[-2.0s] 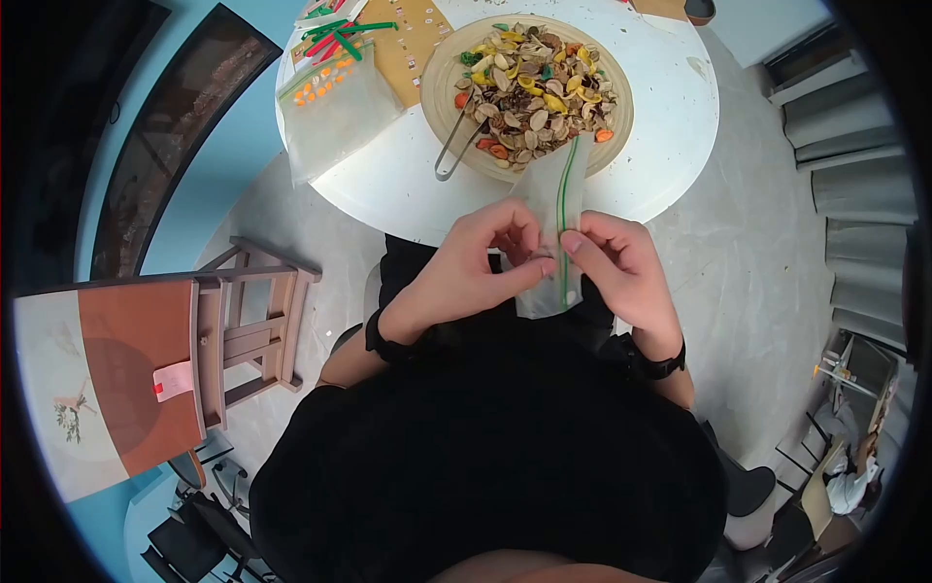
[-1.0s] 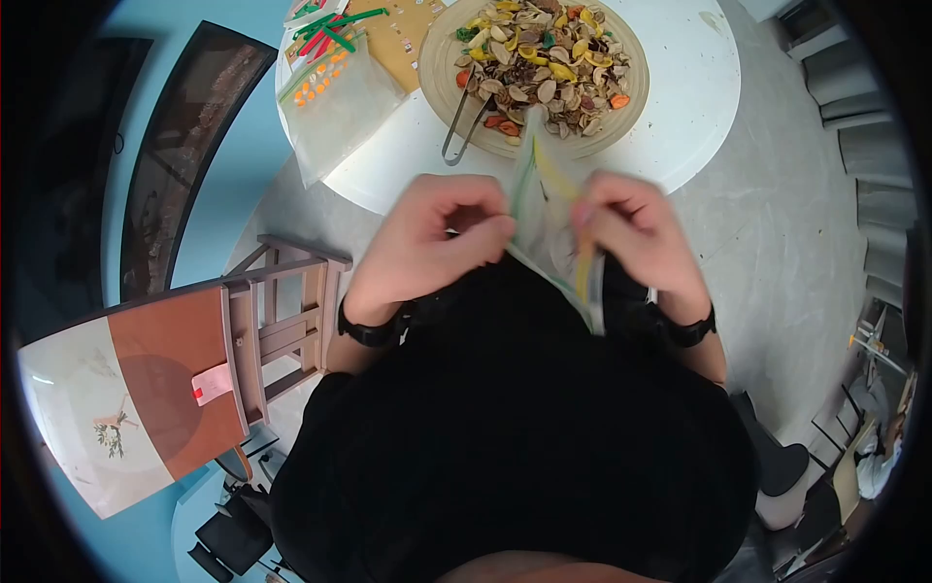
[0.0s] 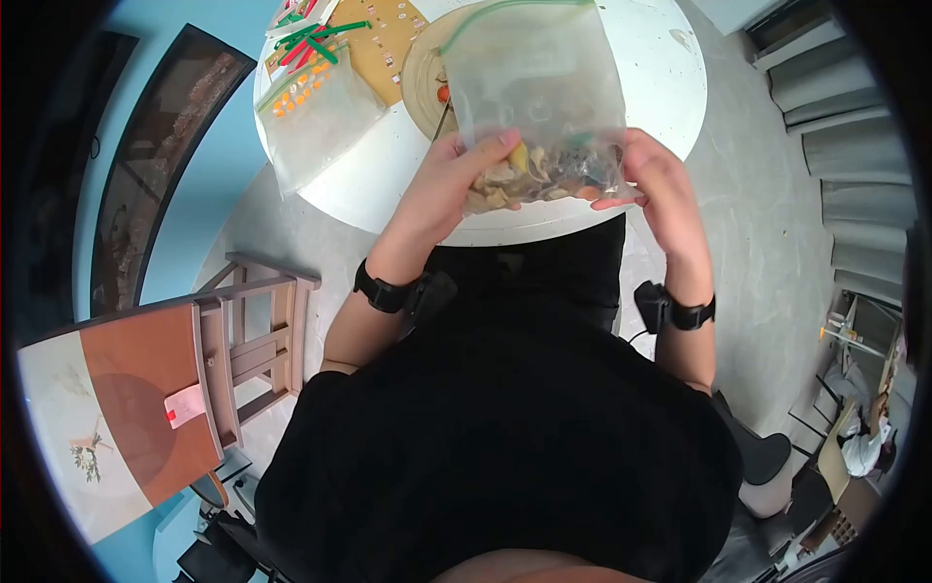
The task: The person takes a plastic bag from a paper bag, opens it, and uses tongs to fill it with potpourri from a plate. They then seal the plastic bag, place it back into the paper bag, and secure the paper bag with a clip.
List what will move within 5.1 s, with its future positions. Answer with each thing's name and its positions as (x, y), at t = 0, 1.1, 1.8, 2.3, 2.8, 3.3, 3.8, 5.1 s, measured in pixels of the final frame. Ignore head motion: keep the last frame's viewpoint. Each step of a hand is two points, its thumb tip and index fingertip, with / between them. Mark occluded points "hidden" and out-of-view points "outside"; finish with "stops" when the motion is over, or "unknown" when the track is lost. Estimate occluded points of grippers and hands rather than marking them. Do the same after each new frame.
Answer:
clear zip bag with green and yellow seal: (536, 105) (536, 16) (557, 16) (554, 16) outside (446, 72) (434, 155) (352, 276)
left hand: (510, 136)/(529, 147) (484, 11)/(506, 32) outside outside (247, 8)/(300, 1) (263, 100)/(306, 74) (256, 147)/(274, 136) (302, 296)/(322, 282)
right hand: (636, 139)/(598, 136) outside outside outside outside outside (525, 19)/(528, 34) (387, 274)/(383, 261)

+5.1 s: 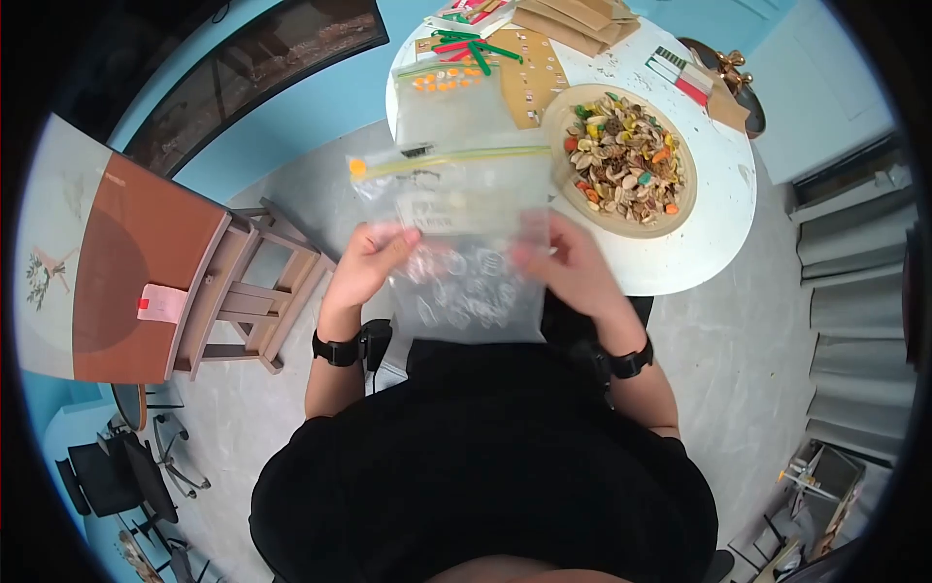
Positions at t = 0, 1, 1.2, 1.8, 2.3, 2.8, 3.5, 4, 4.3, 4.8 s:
clear zip bag with green and yellow seal: (463, 240) (461, 109) (464, 111) (454, 112) stops
metal tongs: (566, 178) (566, 178) (566, 178) (566, 178) (567, 179) (633, 175) (657, 181) (676, 124) (671, 133) (660, 133)
left hand: (408, 233)/(428, 234) (487, 116)/(467, 86) (501, 118)/(482, 87) (391, 149)/(365, 143) (399, 246)/(387, 232) (418, 247)/(412, 234) (467, 186)/(479, 201) (480, 187)/(492, 198) stops
right hand: (516, 245)/(508, 236) (590, 253)/(582, 255) (586, 257)/(577, 259) (572, 259)/(574, 242) (548, 198)/(564, 199) (642, 200)/(643, 215) (670, 222)/(675, 237) (697, 160)/(700, 178) (688, 156)/(692, 171) (685, 160)/(693, 176)

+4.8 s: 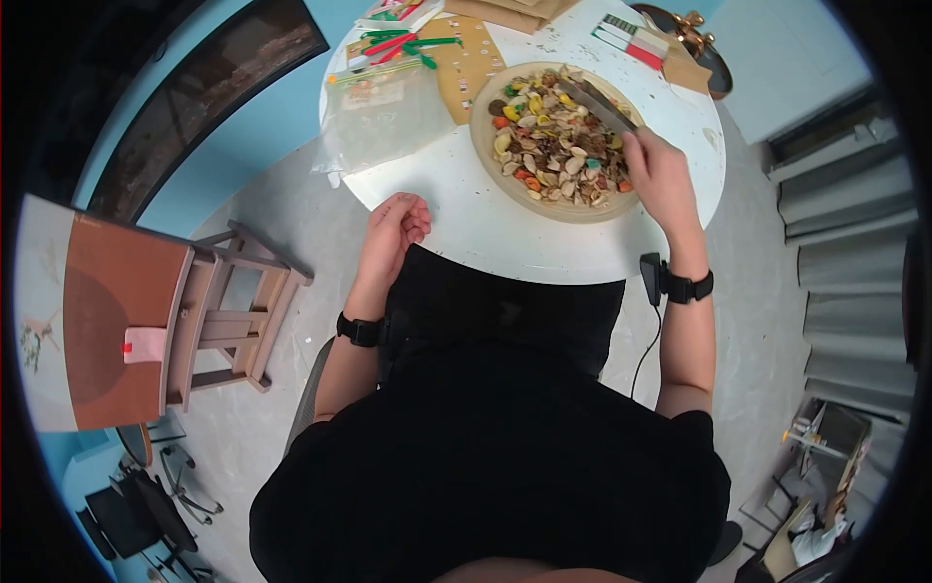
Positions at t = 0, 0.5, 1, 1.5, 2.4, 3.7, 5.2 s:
clear zip bag with green and yellow seal: (384, 117) (384, 117) (384, 117) (384, 117) (384, 117) (395, 118) (563, 280)
metal tongs: (600, 106) (653, 145) (708, 159) (703, 172) (696, 156) (679, 160) (658, 295)
left hand: (409, 196)/(423, 206) (314, 150)/(294, 156) (324, 164)/(310, 157) (320, 174)/(311, 170) (324, 175)/(313, 171) (380, 71)/(374, 67) (531, 255)/(549, 218)
right hand: (629, 134)/(641, 150) (676, 192)/(668, 210) (722, 193)/(731, 183) (709, 195)/(719, 194) (700, 187)/(707, 188) (695, 194)/(680, 192) (665, 365)/(678, 337)

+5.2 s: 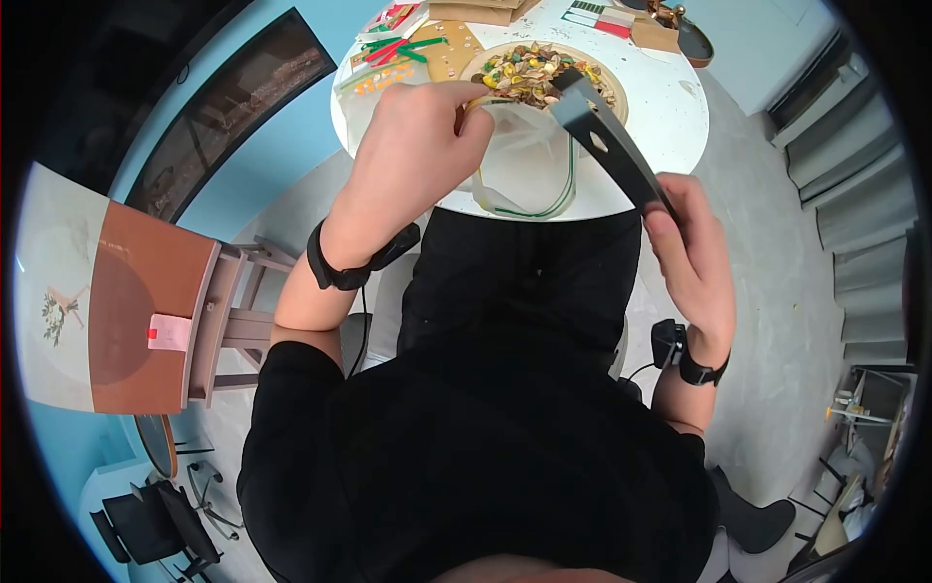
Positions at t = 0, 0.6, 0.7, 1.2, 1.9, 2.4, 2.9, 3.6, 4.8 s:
clear zip bag with green and yellow seal: (524, 157) (523, 179) (510, 183) (474, 175) (413, 84) (385, 91) (414, 91) (450, 18) (456, 54)
metal tongs: (612, 146) (524, 174) (514, 176) (493, 195) (643, 179) (639, 135) (601, 113) (558, 11) (604, 74)
left hand: (473, 111)/(487, 90) (479, 139)/(499, 101) (467, 144)/(483, 103) (405, 136)/(413, 112) (355, 78)/(353, 73) (335, 77)/(333, 93) (386, 65)/(374, 63) outside (439, 24)/(433, 35)
right hand: (642, 213)/(650, 187) (546, 209)/(575, 206) (533, 210)/(563, 205) (535, 229)/(551, 215) (667, 225)/(656, 220) (659, 170)/(658, 177) (619, 130)/(629, 127) (581, 28)/(589, 23) (620, 81)/(629, 93)

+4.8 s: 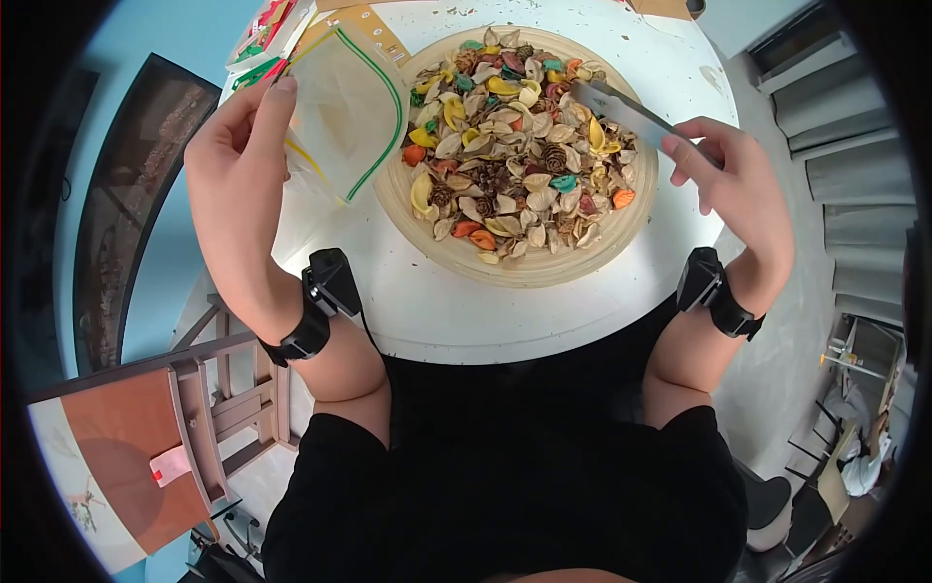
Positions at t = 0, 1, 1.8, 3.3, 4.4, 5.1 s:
clear zip bag with green and yellow seal: (347, 114) (361, 137) (366, 123) (369, 117) (383, 122) (351, 113)
metal tongs: (633, 114) (478, 122) (618, 106) (629, 106) (481, 131) (633, 108)
left hand: (288, 82)/(290, 94) (314, 100)/(321, 99) (317, 89)/(316, 70) (313, 79)/(325, 64) (337, 81)/(349, 60) (289, 79)/(297, 65)
right hand: (669, 140)/(674, 150) (532, 155)/(534, 133) (646, 125)/(658, 115) (653, 118)/(662, 116) (528, 152)/(534, 116) (656, 119)/(675, 132)

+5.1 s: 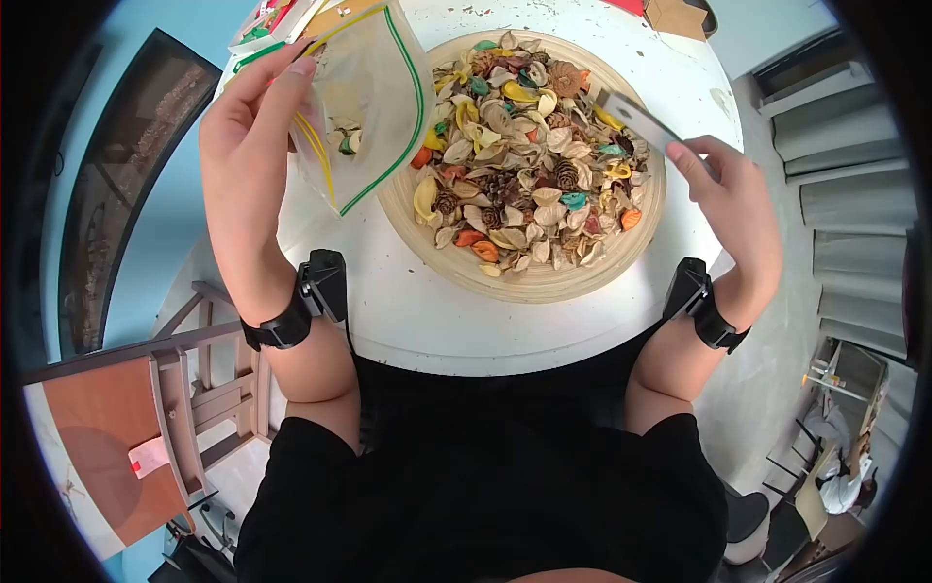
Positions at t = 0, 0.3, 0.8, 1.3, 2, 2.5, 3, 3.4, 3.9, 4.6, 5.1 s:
clear zip bag with green and yellow seal: (361, 108) (364, 107) (374, 111) (385, 111) (374, 115) (384, 114) (387, 117) (393, 122) (376, 115) stops
metal tongs: (648, 128) (641, 127) (613, 109) (603, 98) (627, 81) (607, 126) (622, 104) (547, 110) (638, 133) (629, 143) (613, 132)
brown pine cone: (565, 79) (565, 79) (571, 75) (520, 54) hidden hidden hidden hidden hidden (340, 154) (339, 152)
left hand: (299, 65)/(308, 50) (307, 64)/(318, 46) (319, 65)/(330, 48) (335, 64)/(344, 48) (314, 63)/(326, 46) (322, 64)/(332, 46) (328, 63)/(338, 47) (324, 68)/(337, 49) (290, 64)/(302, 47) (301, 61)/(308, 46) (284, 65)/(293, 50)
right hand: (672, 143)/(686, 156) (658, 141)/(676, 150) (632, 123)/(649, 123) (641, 122)/(612, 143) (653, 116)/(664, 113) (634, 143)/(644, 147) (651, 137)/(655, 127) (584, 147)/(589, 120) (662, 165)/(672, 145) (648, 167)/(658, 151) (634, 151)/(648, 139)

